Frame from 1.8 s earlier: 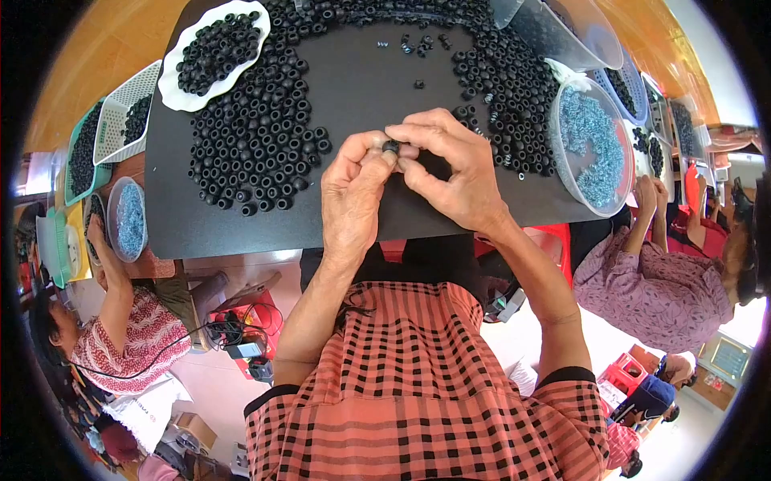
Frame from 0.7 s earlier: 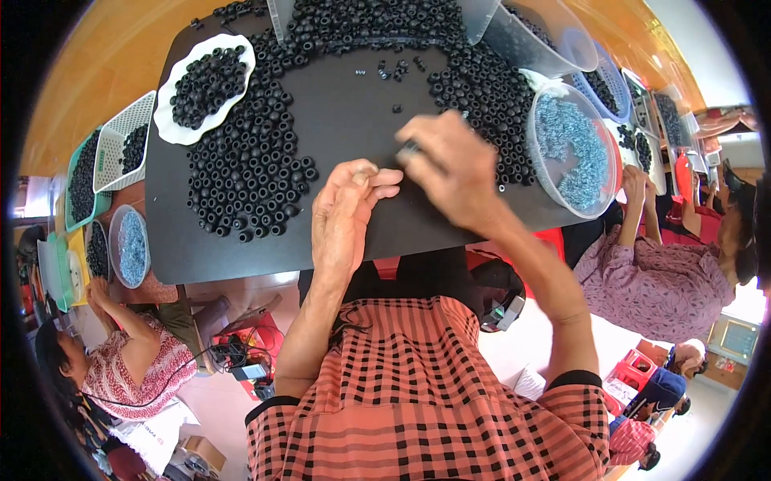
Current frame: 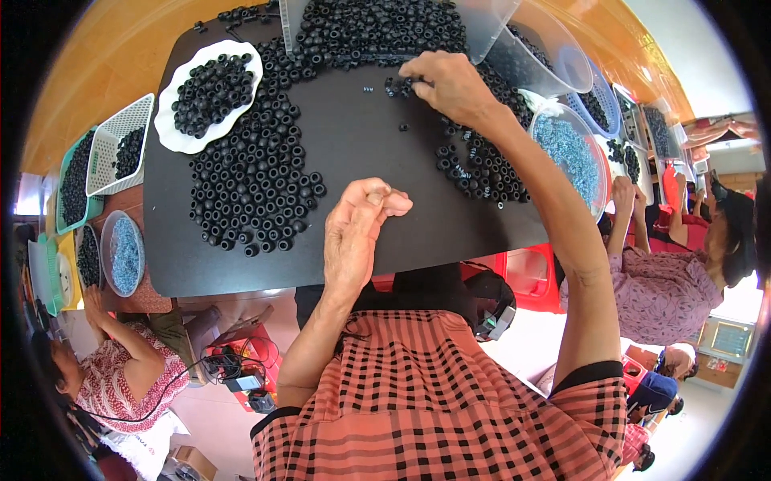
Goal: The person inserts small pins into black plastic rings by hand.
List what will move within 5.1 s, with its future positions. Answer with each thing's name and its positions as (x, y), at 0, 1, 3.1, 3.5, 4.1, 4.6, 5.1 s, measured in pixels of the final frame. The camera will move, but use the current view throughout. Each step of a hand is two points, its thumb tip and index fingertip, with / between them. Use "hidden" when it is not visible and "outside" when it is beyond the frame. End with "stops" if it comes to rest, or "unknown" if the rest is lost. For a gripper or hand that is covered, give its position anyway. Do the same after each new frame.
black plastic ring: (414, 81) (390, 188) (378, 190) (385, 193) stops
right hand: (420, 82)/(407, 70) (397, 199)/(387, 184) (388, 188)/(383, 182) (415, 95)/(412, 84) (405, 118)/(395, 107) (399, 187)/(388, 184) (396, 194)/(386, 181)

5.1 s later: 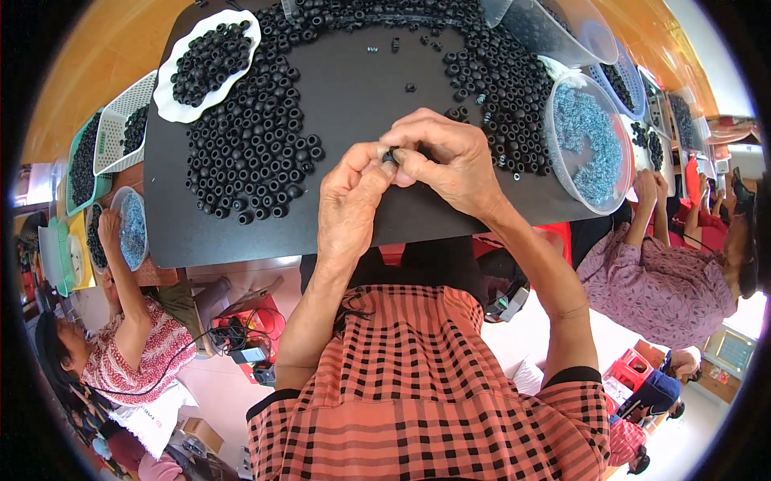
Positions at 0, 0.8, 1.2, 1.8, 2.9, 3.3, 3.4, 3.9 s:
black plastic ring: (389, 156) (392, 164) (391, 159) (541, 20) hidden hidden hidden hidden
black plastic ring: hidden hidden hidden hidden (354, 45) (376, 110) (381, 124) (379, 147)
left hand: (386, 163)/(400, 153) (385, 171)/(402, 157) (382, 164)/(400, 156) (373, 156)/(396, 153) (390, 163)/(409, 164) (368, 154)/(384, 146) (363, 152)/(380, 144) (368, 154)/(384, 136)
right hand: (400, 160)/(388, 145) (400, 172)/(388, 152) (390, 171)/(383, 149) (530, 30)/(534, 15) (359, 53)/(346, 43) (377, 121)/(373, 102) (380, 135)/(376, 117) (376, 161)/(372, 143)

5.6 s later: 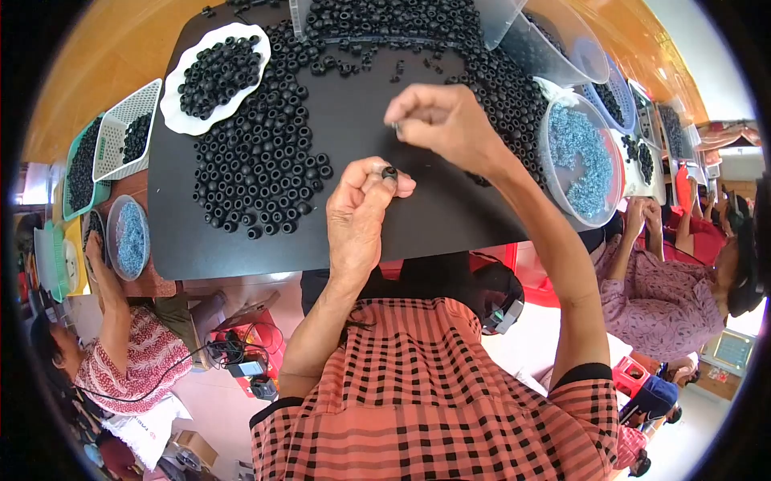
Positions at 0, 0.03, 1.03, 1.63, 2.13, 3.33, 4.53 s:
small black and blue pin: (395, 126) (402, 136) (402, 174) hidden hidden (404, 171) hidden
right hand: (403, 125)/(395, 122) (408, 137)/(398, 135) (411, 180)/(401, 172) (414, 177)/(403, 170) (409, 175)/(401, 164) (414, 167)/(403, 162) (404, 192)/(395, 165)

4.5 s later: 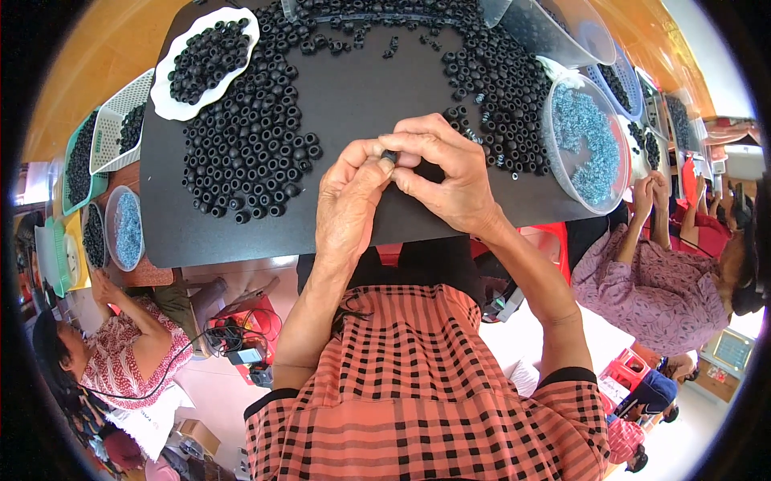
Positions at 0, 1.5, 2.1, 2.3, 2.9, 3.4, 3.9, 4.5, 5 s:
black plastic ring: (389, 156) (393, 147) (480, 72) (581, 16) hidden hidden hidden hidden hidden
small black and blue pin: hidden hidden hidden hidden hidden (441, 100) (390, 130) (388, 130) (384, 116)
left hand: (382, 159)/(393, 148) (358, 143)/(385, 139) (359, 146)/(383, 149) (366, 145)/(389, 148) (369, 147)/(390, 150) (396, 156)/(400, 145) (386, 140)/(383, 127) (383, 138)/(383, 123) (381, 126)/(384, 117)
right hand: (397, 172)/(386, 143) (387, 156)/(392, 133) (465, 86)/(477, 69) (572, 17)/(577, 9) (476, 104)/(476, 94) (449, 108)/(442, 96) (398, 129)/(392, 126) (399, 132)/(395, 127) (396, 125)/(391, 112)

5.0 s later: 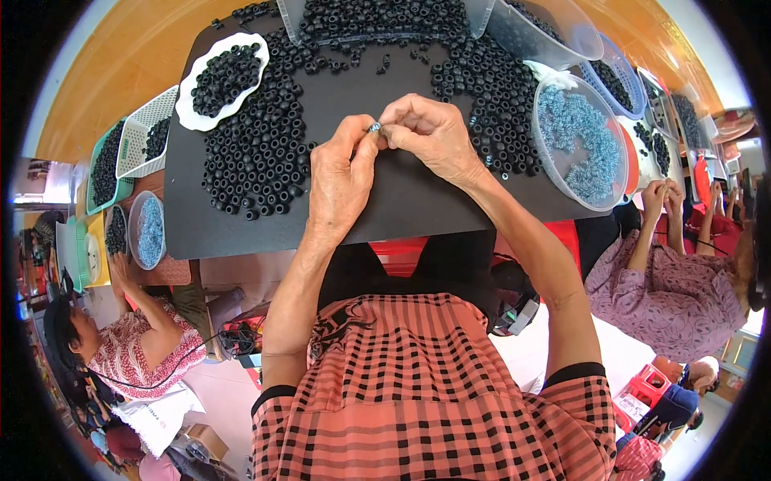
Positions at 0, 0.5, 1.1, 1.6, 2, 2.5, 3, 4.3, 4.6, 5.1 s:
left hand: (372, 135)/(374, 127) (374, 134)/(374, 126) (374, 135)/(377, 130) (372, 132)/(382, 136) (375, 138)/(379, 130) (374, 134)/(377, 133) (370, 132)/(378, 142) (376, 136)/(378, 128) (372, 141)/(373, 127) (376, 138)/(379, 136)

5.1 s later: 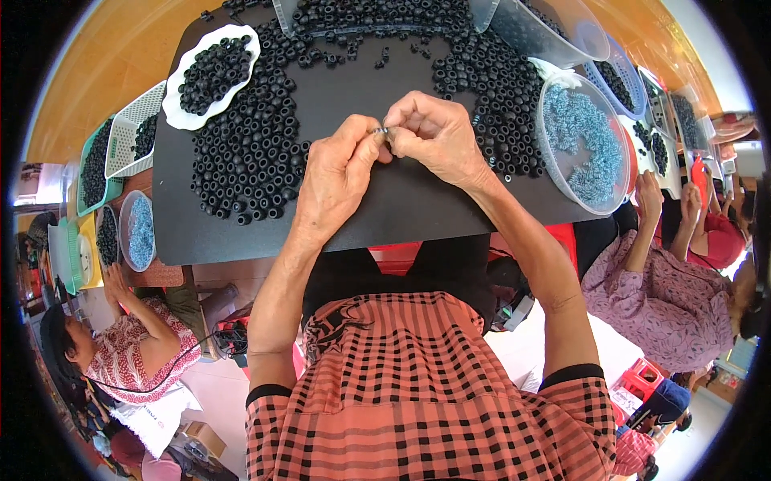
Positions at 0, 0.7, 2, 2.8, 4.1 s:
left hand: (376, 137)/(379, 135) (376, 144)/(377, 131) (377, 141)/(378, 119) (377, 142)/(379, 125) (375, 127)/(384, 145)

